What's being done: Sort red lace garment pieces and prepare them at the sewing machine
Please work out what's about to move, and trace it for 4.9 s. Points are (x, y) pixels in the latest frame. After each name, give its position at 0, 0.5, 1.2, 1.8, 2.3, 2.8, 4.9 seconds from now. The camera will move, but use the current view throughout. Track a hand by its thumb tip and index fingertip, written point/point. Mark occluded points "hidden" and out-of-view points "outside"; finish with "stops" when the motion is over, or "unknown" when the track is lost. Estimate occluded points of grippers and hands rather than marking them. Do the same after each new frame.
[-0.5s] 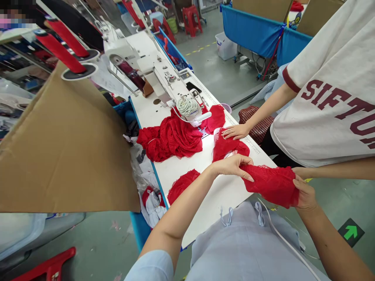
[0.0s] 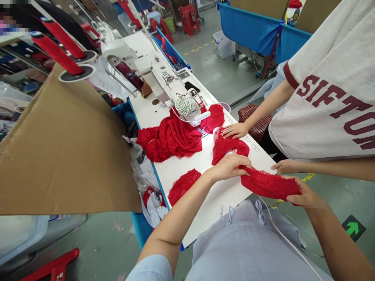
red lace fabric piece: (270, 185) (271, 189) (266, 186) (259, 191) (260, 185) (258, 181) (262, 187)
left hand: (251, 174)/(247, 174) (253, 174)/(252, 174) (251, 163)/(246, 166) (247, 185)/(243, 178) (247, 178)/(245, 178) (243, 168)/(243, 174) (236, 175)/(238, 166)

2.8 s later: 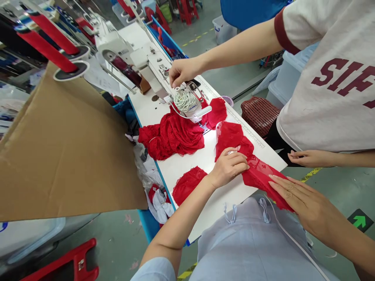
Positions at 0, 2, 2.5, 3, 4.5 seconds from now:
red lace fabric piece: (265, 180) (268, 184) (265, 185) (264, 189) (229, 185)
left hand: (248, 166)/(248, 171) (241, 173)/(242, 163) (236, 167)/(240, 163) (243, 176)/(239, 171) (219, 205)/(214, 204)
right hand: (291, 201)/(268, 186) (286, 189)/(283, 178) unknown

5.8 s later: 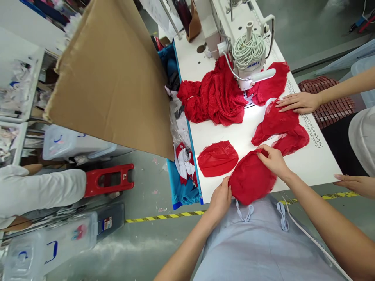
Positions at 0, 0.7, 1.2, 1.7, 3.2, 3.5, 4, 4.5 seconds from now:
left hand: (229, 187)/(233, 180) (243, 157)/(249, 156) (245, 156)/(251, 156) (249, 154)/(252, 155) (257, 153)/(257, 155) (260, 154)/(257, 155) stops
right hand: (258, 153)/(254, 152) (261, 161)/(259, 156) (274, 156)/(268, 152) (270, 162)/(270, 159) (261, 157)/(261, 153) (262, 148)/(258, 149) (264, 148)/(261, 152) (260, 152)/(260, 152)

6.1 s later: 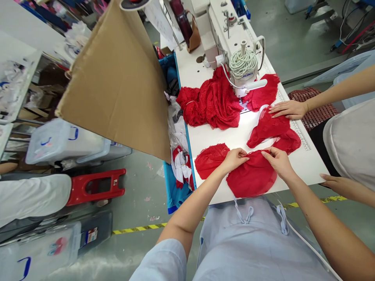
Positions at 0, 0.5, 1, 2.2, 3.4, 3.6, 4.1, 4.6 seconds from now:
red lace fabric piece: (251, 175) (253, 175) (252, 174) (253, 172) (258, 169) (258, 169) (258, 165) (261, 167)
left hand: (249, 159)/(247, 157) (242, 163)/(246, 162) (228, 178)/(229, 178) (231, 176)/(230, 173) (246, 159)/(246, 157) (244, 156)/(244, 157) (246, 149)/(246, 161) (249, 154)/(248, 156)
right hand: (261, 151)/(261, 153) (263, 151)/(264, 153) (265, 151)/(265, 152) (267, 150)/(266, 150) (254, 187)/(246, 187) (254, 188)/(249, 190) (252, 178)/(246, 175) (243, 184)/(242, 177)

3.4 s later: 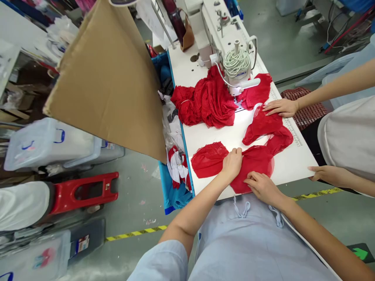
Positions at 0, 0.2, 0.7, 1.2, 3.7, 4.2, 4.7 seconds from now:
red lace fabric piece: (253, 165) (254, 166) (254, 161) (256, 164) hidden hidden (233, 171)
red and white fabric bundle: hidden hidden hidden hidden (173, 174) (183, 172) (179, 174)
left hand: (241, 156)/(241, 155) (240, 153)/(240, 155) (241, 147)/(241, 158) (244, 151)/(243, 153) (169, 190)/(169, 175) (186, 178)/(190, 169) unknown
right hand: (250, 183)/(242, 183) (250, 184)/(246, 186) (247, 174)/(242, 172) (239, 181)/(238, 174) unknown

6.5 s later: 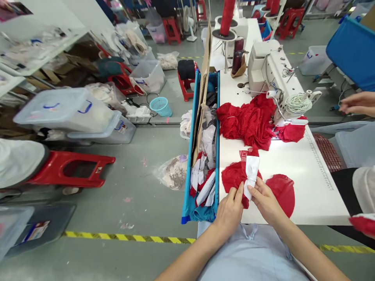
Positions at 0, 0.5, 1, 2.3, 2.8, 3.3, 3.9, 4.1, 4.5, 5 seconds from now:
red and white fabric bundle: (248, 175) (296, 172) (319, 176) (315, 171) (314, 172) (295, 169) (286, 170) stops
left hand: (235, 200)/(242, 183) (274, 198)/(282, 180) (307, 203)/(310, 183) (334, 187)/(318, 175) (326, 180)/(312, 171) (298, 169)/(292, 165) (292, 169)/(281, 166) (291, 169)/(282, 164) (292, 167)/(284, 169) (297, 166)/(287, 170)
right hand: (248, 183)/(245, 176) (300, 181)/(293, 171) (320, 181)/(319, 173) (312, 187)/(315, 170) (327, 185)/(319, 177) (327, 186)/(319, 184) (322, 179)/(315, 178) (324, 179)/(314, 175) (307, 189)/(305, 179) (293, 180)/(284, 178)

